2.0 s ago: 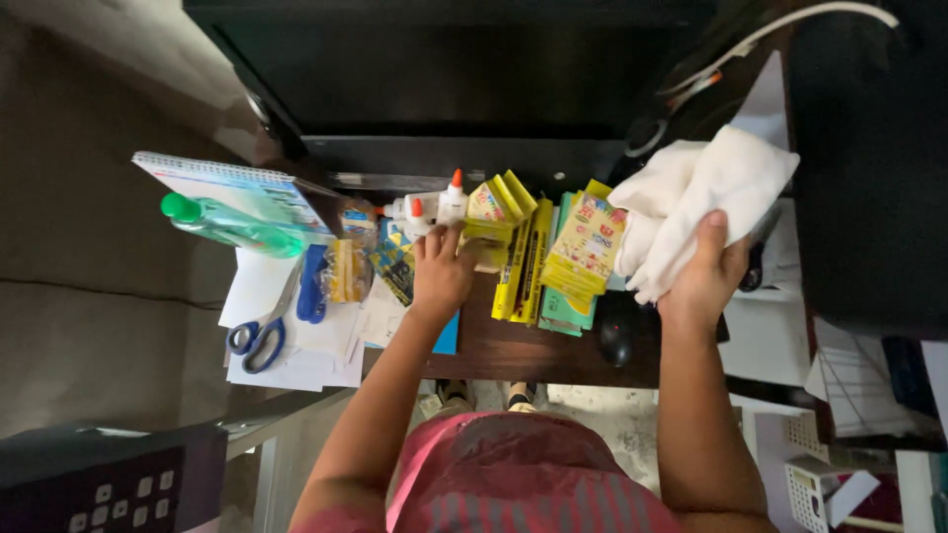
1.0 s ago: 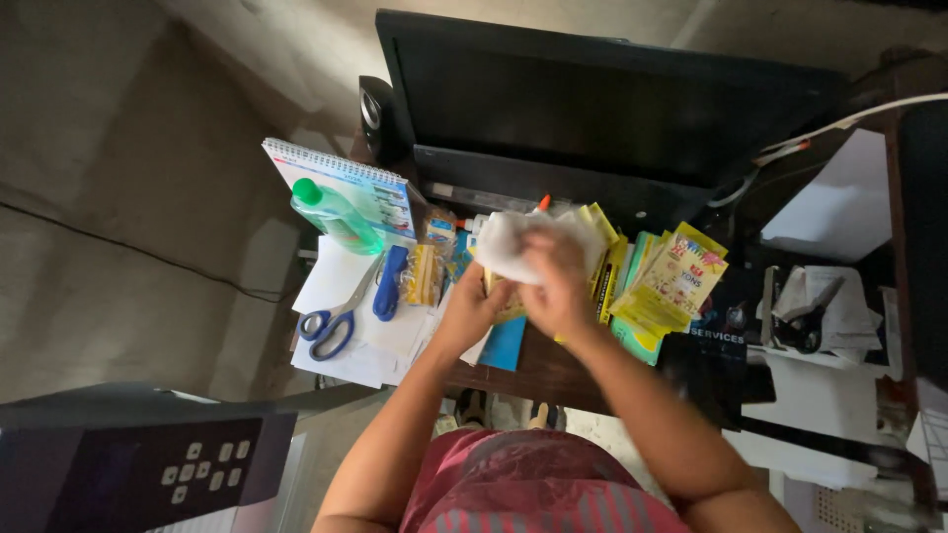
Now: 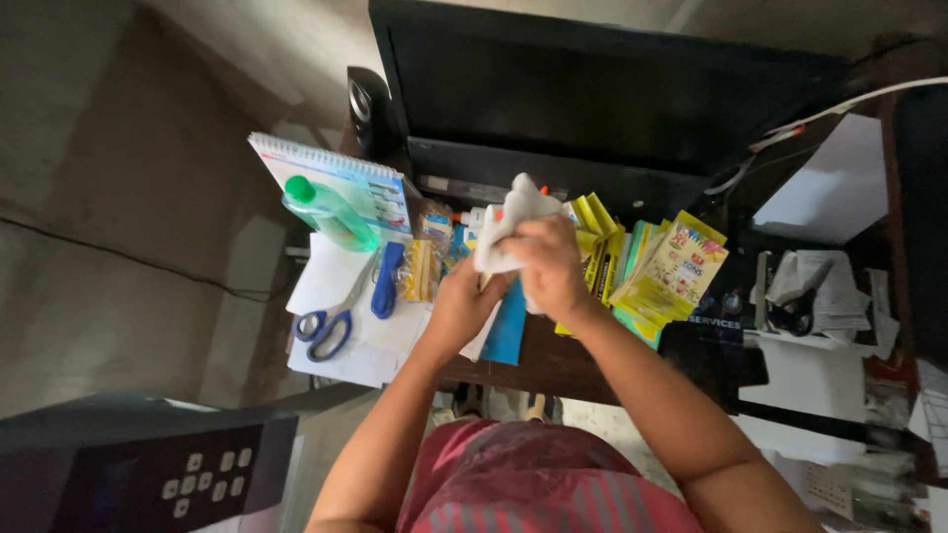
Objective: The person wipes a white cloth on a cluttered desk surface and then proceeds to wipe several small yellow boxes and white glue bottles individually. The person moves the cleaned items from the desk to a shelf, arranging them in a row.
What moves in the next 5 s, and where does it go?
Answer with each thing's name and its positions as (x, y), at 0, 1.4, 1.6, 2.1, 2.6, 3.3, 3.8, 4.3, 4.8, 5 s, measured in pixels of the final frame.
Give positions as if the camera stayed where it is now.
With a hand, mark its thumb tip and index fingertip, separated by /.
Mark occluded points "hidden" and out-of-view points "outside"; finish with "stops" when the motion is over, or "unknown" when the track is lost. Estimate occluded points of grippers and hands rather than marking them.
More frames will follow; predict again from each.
white cloth: (514, 222) (498, 301) (504, 337) (682, 276) (670, 275) (631, 241) (581, 303) (535, 220) (521, 218) (512, 216)
small yellow crayon box: (490, 277) (484, 273) (475, 269) (530, 316) (526, 338) stops
small yellow crayon box: (552, 257) (552, 257) (552, 257) (552, 257) (552, 274) (534, 301) (546, 301) (516, 291) (507, 273) (508, 273)
left hand: (504, 279)/(498, 254) (488, 261)/(459, 242) (475, 265)/(464, 250) (534, 342)/(497, 297) (529, 260)/(521, 244) (510, 333)/(533, 312) (526, 264)/(522, 262) (493, 247)/(502, 247) (520, 278)/(509, 246) (514, 274)/(498, 242)
right hand: (518, 243)/(505, 248) (492, 264)/(476, 262) (514, 307)/(507, 314) (723, 262)/(718, 244) (712, 263)/(706, 244) (664, 231)/(656, 217) (559, 248)/(547, 248) (536, 233)/(538, 213) (522, 239)/(518, 220) (531, 237)/(533, 214)

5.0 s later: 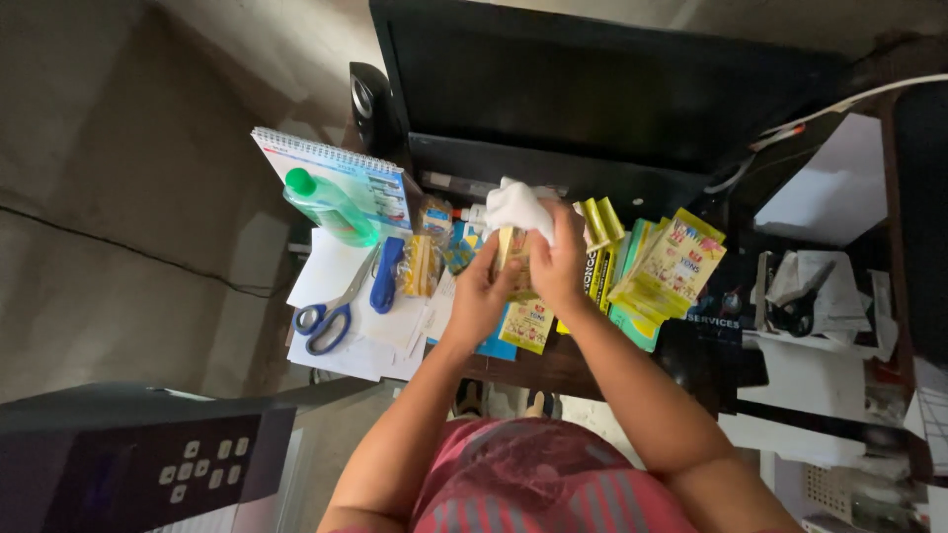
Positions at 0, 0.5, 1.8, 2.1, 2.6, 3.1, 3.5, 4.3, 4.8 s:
white cloth: (518, 207) (573, 202) (547, 275) (703, 222) (727, 247) (725, 257) (620, 193) (546, 183) (524, 188)
small yellow crayon box: (512, 262) (512, 252) (498, 257) (534, 314) (523, 339) stops
small yellow crayon box: (570, 229) (570, 229) (570, 229) (570, 229) (570, 229) (605, 225) (651, 250) (519, 260) (514, 251)
left hand: (517, 266)/(503, 233) (500, 260)/(491, 227) (498, 244)/(488, 237) (547, 333)/(506, 276) (544, 268)/(558, 228) (590, 253)/(559, 185) (600, 275)/(558, 182) (536, 258)/(527, 212) (530, 254)/(528, 230)
right hand: (536, 230)/(540, 207) (594, 202)/(605, 189) (548, 263)/(549, 259) (729, 217)/(733, 195) (763, 248)/(766, 224) (762, 255)/(763, 231) (620, 219)/(636, 184) (533, 217)/(543, 188) (534, 219)/(540, 183)

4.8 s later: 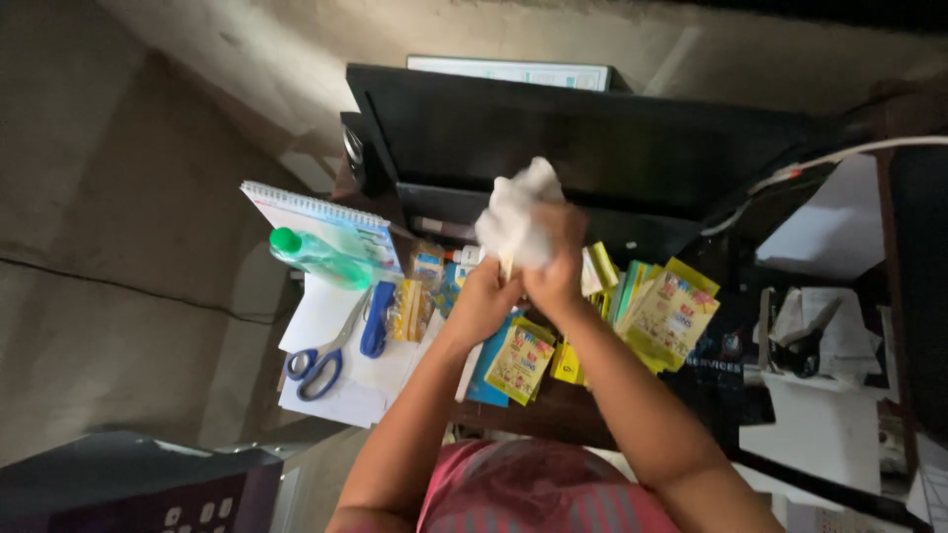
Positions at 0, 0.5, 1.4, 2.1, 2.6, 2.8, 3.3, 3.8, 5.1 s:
white cloth: (518, 215) (545, 188) (520, 234) (628, 200) (681, 235) (694, 247) (633, 233) (600, 200) (527, 219)
small yellow crayon box: (508, 266) (503, 229) (515, 181) (558, 299) (525, 342) stops
small yellow crayon box: (597, 269) (597, 269) (597, 269) (597, 269) (597, 269) (609, 257) (645, 218) (543, 258) (497, 259)
left hand: (526, 278)/(525, 257) (472, 230)/(509, 216) (491, 229)/(518, 226) (541, 317)/(540, 293) (560, 324)/(551, 280) (578, 297)/(563, 234) (600, 266)/(555, 207) (527, 279)/(513, 254) (502, 268)/(495, 247)
right hand: (528, 243)/(533, 210) (513, 237)/(514, 210) (525, 236)/(509, 237) (638, 184)/(637, 186) (721, 221)/(706, 208) (737, 235)/(724, 222) (656, 235)/(652, 226) (608, 206)/(617, 186) (534, 233)/(536, 215)

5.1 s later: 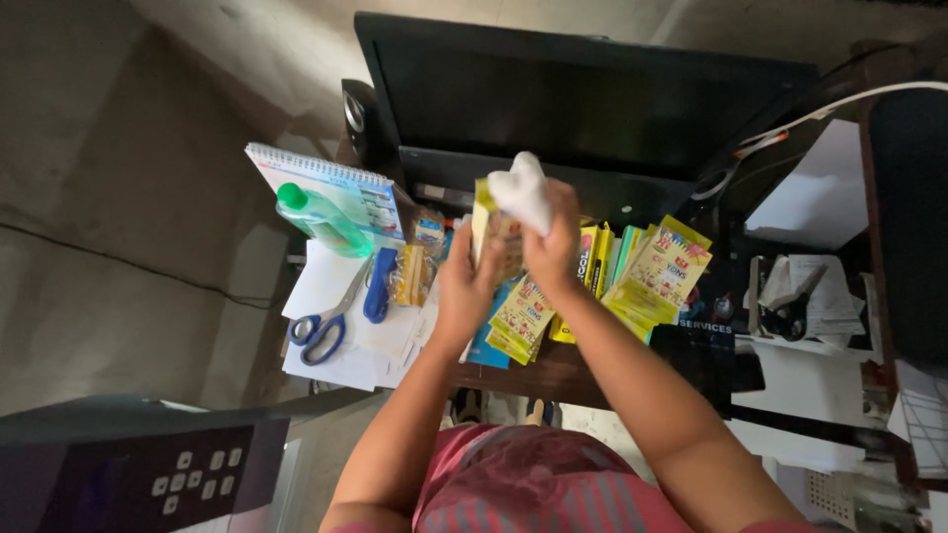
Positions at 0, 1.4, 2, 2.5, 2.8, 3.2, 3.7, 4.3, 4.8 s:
white cloth: (521, 192) (502, 202) (476, 309) (413, 308) (454, 323) stops
small yellow crayon box: (496, 232) (482, 235) (424, 224) (378, 292) (524, 304) (553, 357) (566, 339) (551, 346) (544, 372)
left hand: (498, 244)/(489, 223) (479, 238)/(497, 223) (424, 223)/(425, 204) (375, 285)/(359, 267) (527, 332)/(500, 298) (541, 345)/(522, 339) (541, 372)/(530, 310) (536, 369)/(509, 308) (533, 394)/(514, 341)
right hand: (529, 207)/(530, 188) (513, 206)/(497, 210) (479, 288)/(475, 288) (411, 307)/(429, 280) (527, 326)/(516, 318) (553, 366)/(553, 349) (550, 375)/(546, 356) (539, 368)/(562, 325) (544, 393)/(550, 368)

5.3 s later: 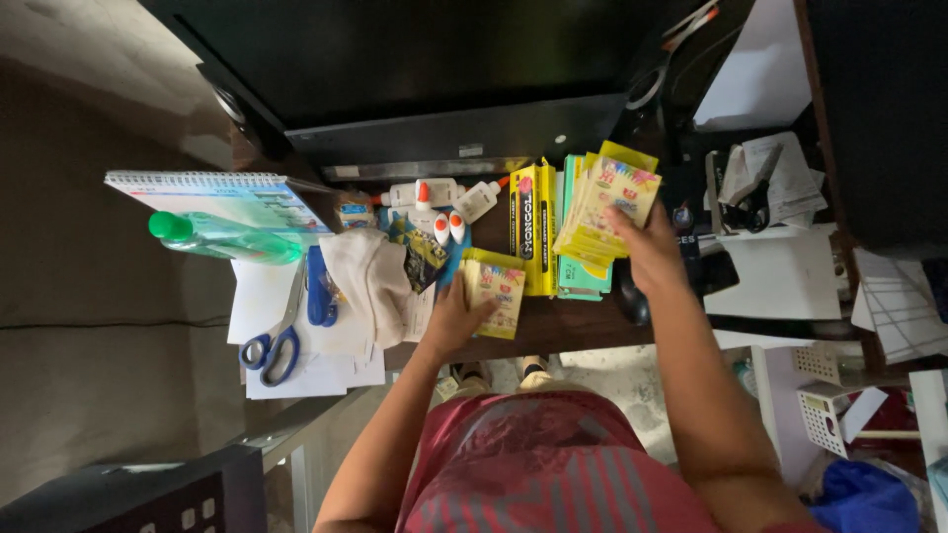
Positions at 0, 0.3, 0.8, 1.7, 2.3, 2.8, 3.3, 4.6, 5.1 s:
bunch of three large yellow crayon boxes: (618, 194) (638, 201) (645, 209) (675, 239) (582, 230) (571, 228) (572, 220) (590, 238) (700, 495)
bunch of two large yellow crayon boxes: (587, 234) (595, 231) (607, 241) (596, 245) (513, 231) (493, 232) (487, 222) (474, 248) hidden
left hand: (493, 302)/(458, 271) (509, 281)/(484, 254) (598, 208)/(582, 190) (583, 235)/(574, 212) (537, 258)/(488, 203) (502, 253)/(454, 188) (495, 239)/(439, 181) (465, 258)/(476, 245) unknown
right hand: (612, 212)/(624, 188) (630, 216)/(633, 195) (640, 216)/(616, 209) (690, 233)/(642, 217) (622, 234)/(587, 227) (622, 240)/(582, 213) (630, 231)/(574, 202) (650, 247)/(598, 218) outside/(633, 481)

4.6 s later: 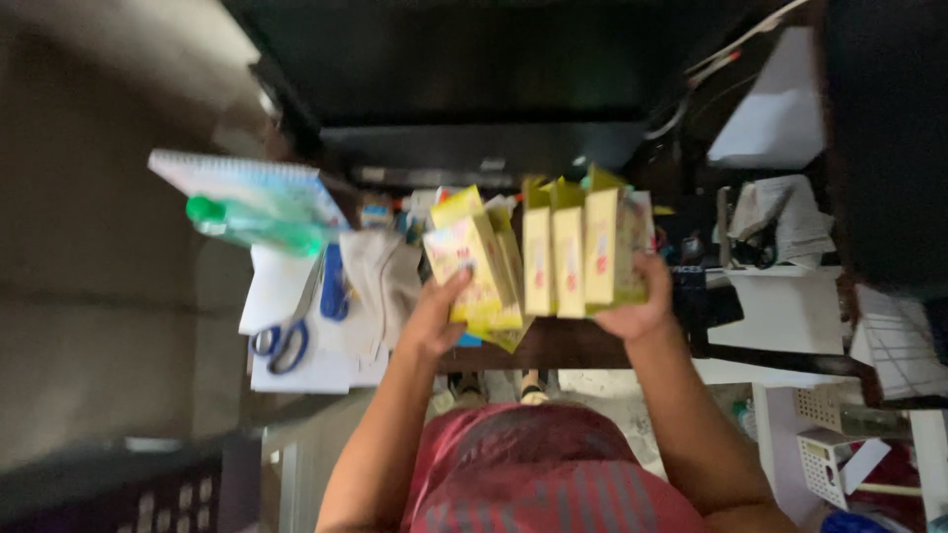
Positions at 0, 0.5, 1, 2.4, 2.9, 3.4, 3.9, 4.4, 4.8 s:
bunch of three large yellow crayon boxes: (578, 249) (626, 468) outside outside outside outside outside outside outside
bunch of two large yellow crayon boxes: (474, 264) hidden hidden outside outside outside outside outside outside
right hand: (642, 257)/(592, 231) outside/(639, 490) outside outside outside outside outside outside outside

